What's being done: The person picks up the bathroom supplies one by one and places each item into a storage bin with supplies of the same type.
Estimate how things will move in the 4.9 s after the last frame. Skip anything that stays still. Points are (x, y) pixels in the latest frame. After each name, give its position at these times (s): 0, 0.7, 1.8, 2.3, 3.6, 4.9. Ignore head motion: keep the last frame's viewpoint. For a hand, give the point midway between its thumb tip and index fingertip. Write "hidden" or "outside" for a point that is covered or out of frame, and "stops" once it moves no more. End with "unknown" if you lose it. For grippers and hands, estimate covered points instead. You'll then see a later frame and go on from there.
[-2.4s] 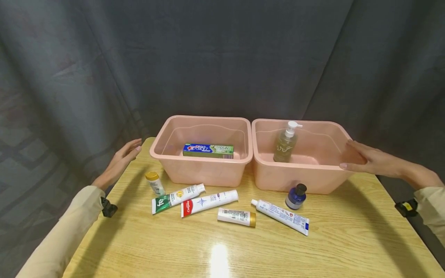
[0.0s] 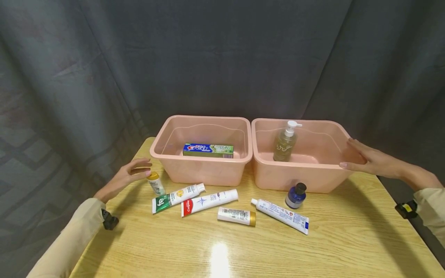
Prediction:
small white bottle with gold cap: (156, 183) (156, 183) (159, 183) (161, 183) (177, 184) (197, 184)
left hand: (149, 167) (154, 176) (157, 177) (159, 177) (176, 178) (197, 177)

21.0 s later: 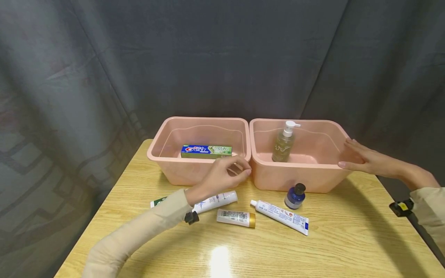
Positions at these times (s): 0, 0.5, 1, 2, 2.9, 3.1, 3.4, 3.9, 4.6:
left hand: (253, 173) (255, 186) (253, 198) (247, 211) (245, 218) (244, 219) (243, 222) stops

